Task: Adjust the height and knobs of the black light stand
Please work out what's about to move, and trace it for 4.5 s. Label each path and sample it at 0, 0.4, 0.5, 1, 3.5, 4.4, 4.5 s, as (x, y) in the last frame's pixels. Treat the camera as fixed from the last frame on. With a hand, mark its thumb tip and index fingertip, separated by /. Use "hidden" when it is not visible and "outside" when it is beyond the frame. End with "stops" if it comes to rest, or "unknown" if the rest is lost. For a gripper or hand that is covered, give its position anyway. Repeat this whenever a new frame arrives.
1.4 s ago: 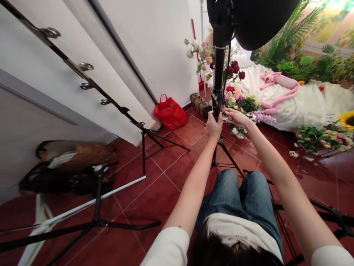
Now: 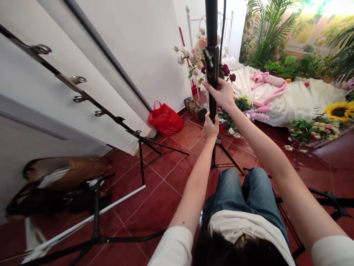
black light stand with dome reflector lamp: (213, 103) (212, 102) (212, 103) (212, 101) (213, 103) (251, 142) (251, 142)
left hand: (216, 115)/(211, 112) (216, 115)/(211, 112) (215, 115)/(211, 112) (215, 114)/(211, 112) (216, 115)/(211, 112) (321, 168)/(319, 164) outside
right hand: (202, 82)/(205, 84) (206, 72)/(203, 74) (204, 72)/(203, 75) (225, 115)/(222, 113) (222, 126)/(222, 133) outside/(347, 225) outside/(353, 229)

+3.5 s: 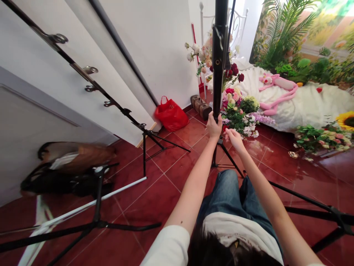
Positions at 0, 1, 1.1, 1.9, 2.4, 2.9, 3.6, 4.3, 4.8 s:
black light stand with dome reflector lamp: (217, 102) (235, 141) stops
black light stand with ZHEYU lamp: (335, 216) (335, 216) (335, 216) outside outside outside outside hidden hidden
left hand: (219, 115)/(215, 111) (327, 181)/(325, 177) outside outside outside outside outside unknown
right hand: (224, 127)/(225, 134) outside/(351, 246) outside outside outside outside outside outside outside

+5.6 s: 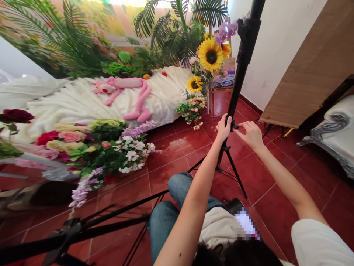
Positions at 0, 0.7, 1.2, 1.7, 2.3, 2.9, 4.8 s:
black light stand with ZHEYU lamp: (233, 105) (233, 105) (233, 106) (233, 105) (233, 108) (231, 111) (185, 172)
left hand: (230, 117)/(230, 114) (231, 117)/(231, 114) (231, 117)/(230, 115) (231, 117)/(230, 115) (231, 116)/(230, 114) (201, 137)/(202, 134) outside
right hand: (235, 130)/(237, 127) (238, 123)/(235, 133) (234, 126)/(236, 130) (236, 123)/(236, 132) (236, 121)/(234, 131) (235, 116)/(233, 127) (57, 178)/(83, 177)

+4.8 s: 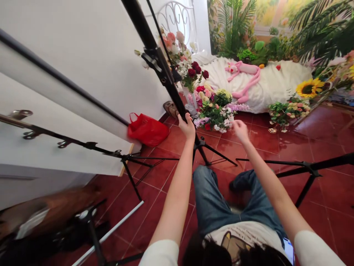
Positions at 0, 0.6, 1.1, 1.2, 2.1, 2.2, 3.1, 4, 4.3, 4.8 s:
black light stand with dome reflector lamp: (177, 100) (172, 97) (173, 99) (172, 101) (172, 101) (171, 100) (175, 103) (175, 106) (179, 108) (179, 110)
left hand: (184, 113)/(187, 116) (185, 113)/(187, 116) (186, 113)/(187, 116) (186, 112)/(187, 115) (186, 113)/(187, 116) (186, 113)/(187, 116) (189, 116)/(186, 117) (194, 120)/(187, 118) stops
right hand: (234, 118)/(233, 123) (184, 111)/(190, 118) (184, 115)/(195, 117) unknown

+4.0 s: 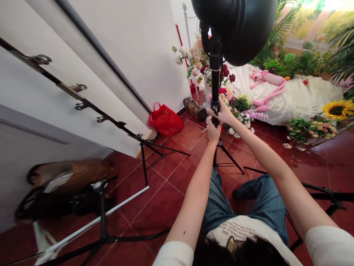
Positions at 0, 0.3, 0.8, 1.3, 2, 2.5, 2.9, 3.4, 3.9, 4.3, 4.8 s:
black light stand with dome reflector lamp: (215, 105) (215, 108) (216, 109) (216, 109) (215, 109) (214, 111) (215, 111) (230, 113) (327, 160) stops
black light stand with ZHEYU lamp: (336, 197) (336, 197) (336, 197) (336, 197) (336, 197) (336, 197) (336, 197) (336, 197) (336, 197) outside outside
right hand: (204, 111)/(209, 103) (224, 117)/(222, 111) (221, 114)/(220, 117) (217, 113)/(221, 115) unknown

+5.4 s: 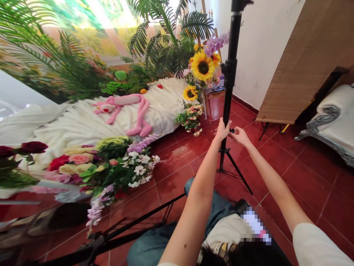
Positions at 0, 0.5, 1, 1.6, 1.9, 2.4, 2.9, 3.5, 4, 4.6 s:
black light stand with ZHEYU lamp: (227, 111) (226, 111) (227, 109) (227, 115) (227, 115) (227, 115) (226, 115) (227, 116) (227, 115) (227, 120)
left hand: (230, 121)/(227, 120) (231, 122)/(226, 121) (231, 123)/(225, 120) (230, 125)/(225, 118) (230, 123)/(227, 121) (231, 122)/(227, 122) (231, 122)/(227, 122) (231, 122)/(227, 122) (231, 122)/(228, 122) (202, 165)/(204, 164)
right hand: (229, 131)/(230, 131) (230, 119)/(235, 108) unknown

